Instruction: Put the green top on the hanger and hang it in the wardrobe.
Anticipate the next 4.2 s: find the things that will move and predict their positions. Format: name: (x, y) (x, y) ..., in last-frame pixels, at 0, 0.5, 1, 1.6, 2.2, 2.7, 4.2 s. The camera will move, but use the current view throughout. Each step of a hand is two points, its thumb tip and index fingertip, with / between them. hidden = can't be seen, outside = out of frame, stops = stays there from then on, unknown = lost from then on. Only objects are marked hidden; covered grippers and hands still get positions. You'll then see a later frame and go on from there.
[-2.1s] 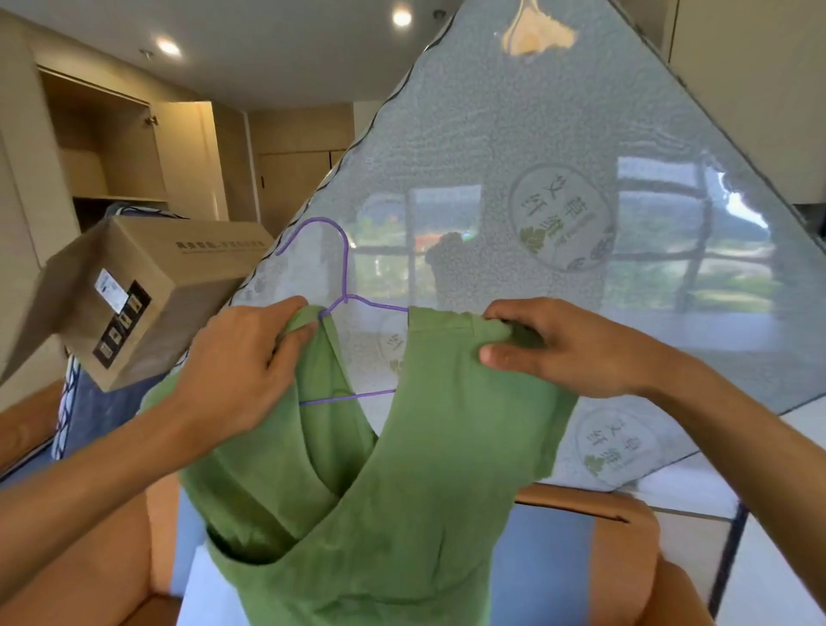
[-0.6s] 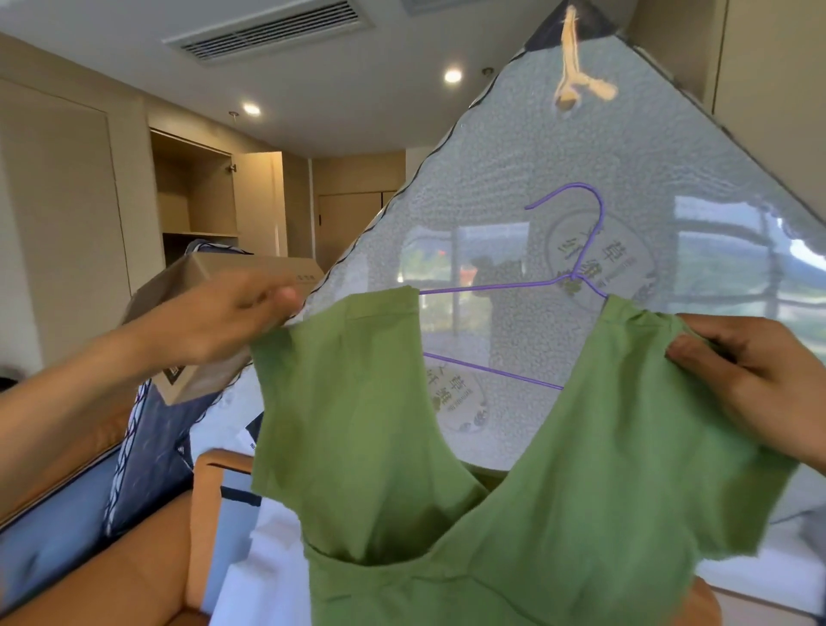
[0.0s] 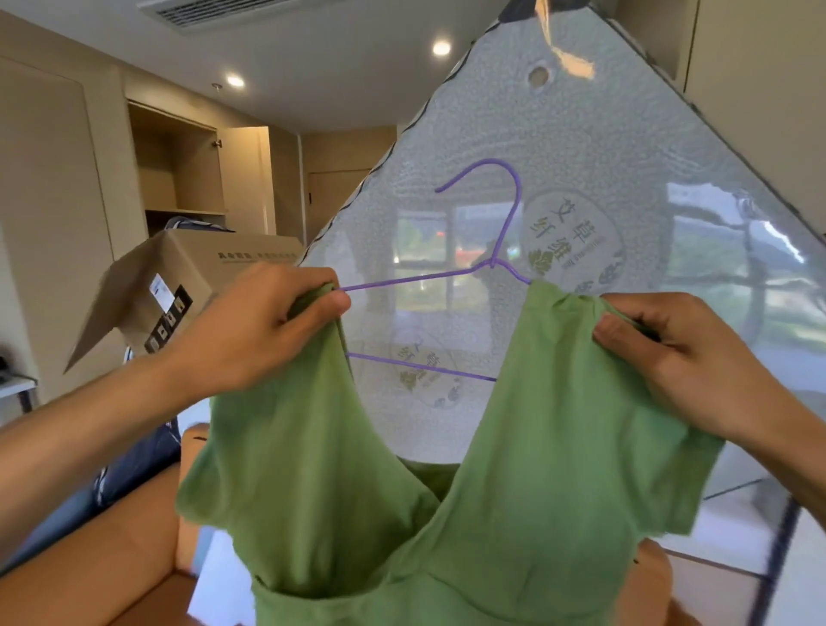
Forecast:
green top: (445, 516) (352, 532) outside hidden hidden outside outside
purple wire hanger: (484, 290) (332, 267) (84, 317) outside hidden hidden outside
left hand: (350, 290)/(321, 320) (177, 284)/(166, 331) outside unknown
right hand: (603, 317)/(597, 344) (535, 316)/(537, 338) (300, 317)/(326, 354) outside outside outside outside

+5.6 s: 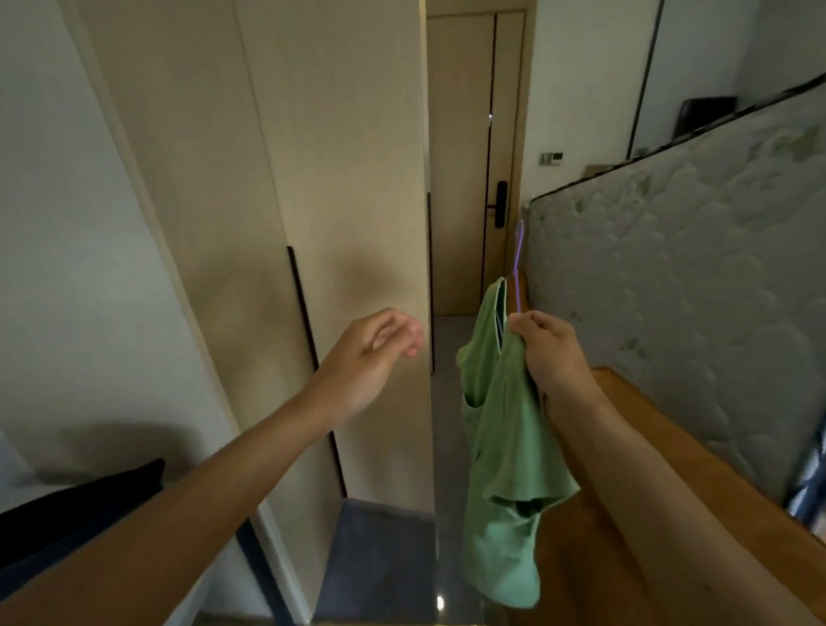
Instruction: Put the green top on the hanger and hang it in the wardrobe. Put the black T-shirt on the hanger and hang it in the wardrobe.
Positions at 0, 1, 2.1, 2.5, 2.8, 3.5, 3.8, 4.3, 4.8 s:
green top: (507, 445) (493, 283) (449, 219) (402, 198) (376, 176) (318, 165) (308, 172) (311, 174) (342, 152)
purple wire hanger: (516, 284) (486, 195) (431, 171) (388, 154) (357, 132) (281, 119) (267, 126) (268, 125) hidden
left hand: (411, 326)/(423, 339) (468, 212)/(476, 218) (425, 179)/(430, 181) (391, 161)/(391, 164) (362, 150)/(362, 154) (320, 137)/(320, 141) (314, 142)/(314, 147) (311, 146)/(311, 150) (347, 145)/(339, 149)
right hand: (515, 315)/(502, 338) (488, 209)/(485, 215) (440, 177)/(443, 184) (396, 164)/(402, 166) (359, 138)/(366, 142) (288, 120)/(280, 122) (274, 129)/(265, 130) (275, 125)/(265, 131) (317, 145)/(318, 154)

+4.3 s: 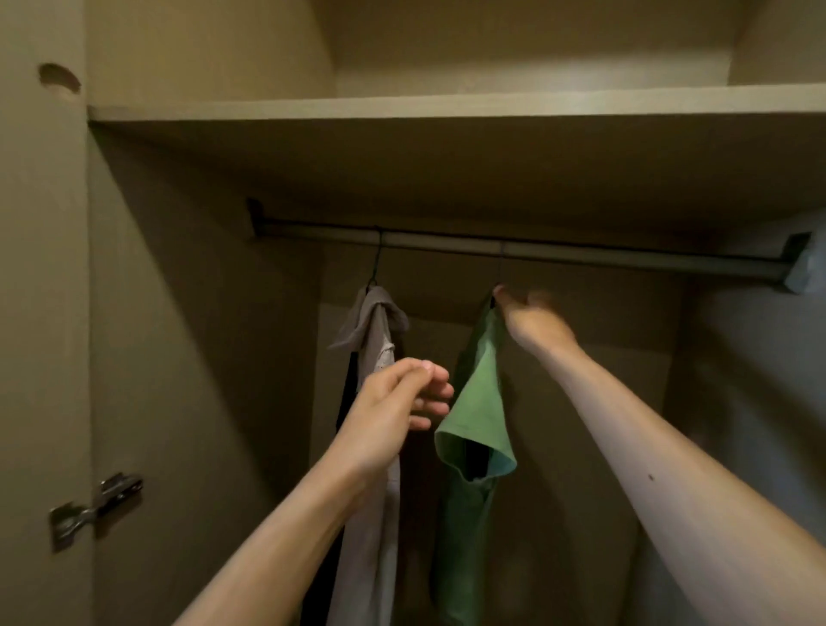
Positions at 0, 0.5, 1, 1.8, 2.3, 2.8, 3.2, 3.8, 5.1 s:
green top: (474, 458) (411, 455) hidden hidden hidden hidden hidden hidden hidden
left hand: (424, 362)/(448, 377) (94, 395)/(156, 397) unknown
right hand: (497, 285)/(514, 297) (219, 346)/(240, 381) unknown

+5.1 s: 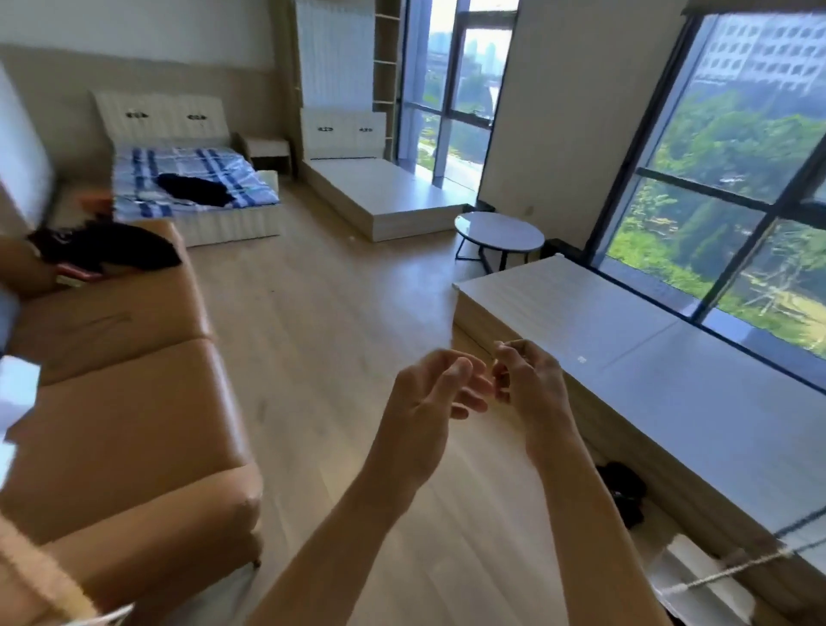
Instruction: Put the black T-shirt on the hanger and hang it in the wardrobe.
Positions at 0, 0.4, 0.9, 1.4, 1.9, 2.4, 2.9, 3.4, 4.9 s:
black T-shirt with red lettering: (106, 248) (106, 248) (106, 248) (106, 248) (106, 248) (106, 248) (106, 248) (106, 248) (81, 203)
left hand: (460, 360)/(484, 377) (385, 255)/(401, 263) (350, 186)/(362, 192) (309, 145)/(318, 150) (254, 123)/(261, 130) (205, 126)/(212, 130) (137, 126)/(144, 127) (88, 140)/(95, 139) (62, 171)/(65, 177)
right hand: (499, 344)/(490, 356) (398, 264)/(395, 275) (358, 200)/(359, 207) (316, 156)/(316, 162) (264, 141)/(265, 147) (213, 137)/(216, 145) (143, 138)/(149, 141) (93, 161)/(98, 165) (74, 184)/(71, 183)

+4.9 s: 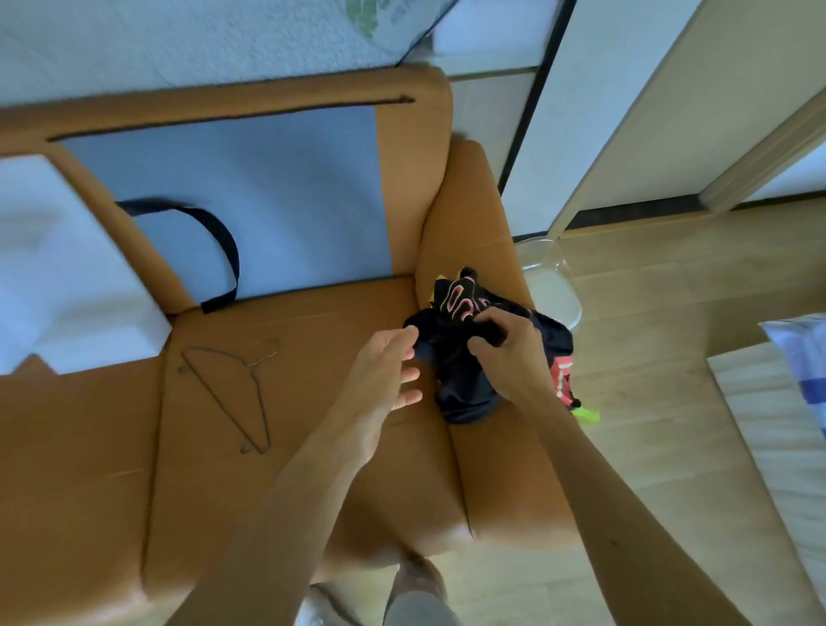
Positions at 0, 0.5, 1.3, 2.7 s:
black T-shirt with red lettering: (475, 348) (258, 402) hidden hidden
left hand: (412, 329)/(419, 336) (174, 455)/(194, 402) unknown
right hand: (475, 340)/(471, 335) (266, 458)/(228, 403) unknown

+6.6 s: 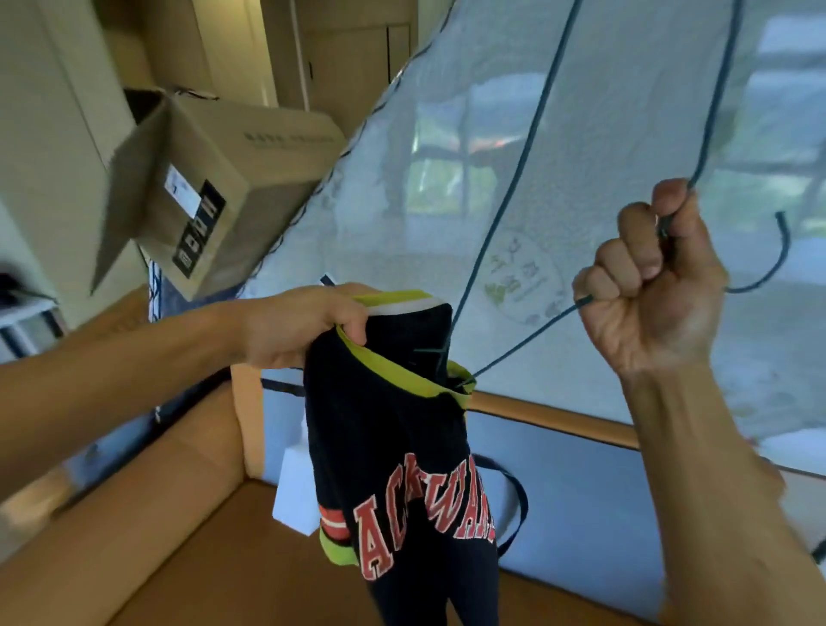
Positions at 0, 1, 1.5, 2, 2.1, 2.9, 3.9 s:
black T-shirt with red lettering: (403, 471) (309, 436) (354, 436) (346, 432) (331, 429) (285, 450) (288, 433)
dark green wire hanger: (619, 219) (450, 315) (383, 253) (394, 234) (387, 232) (301, 253) (341, 211)
left hand: (356, 359)/(367, 345) (173, 131)/(290, 117) (285, 187)/(276, 210) (257, 187)/(255, 222) (254, 184)/(257, 206) (139, 201)/(150, 200) (185, 205)/(194, 230)
right hand: (650, 199)/(639, 209) (462, 294)/(489, 351) (355, 215)/(385, 283) (465, 255)/(463, 249) (489, 233)/(494, 235) (407, 290)/(398, 292) (535, 216)/(536, 227)

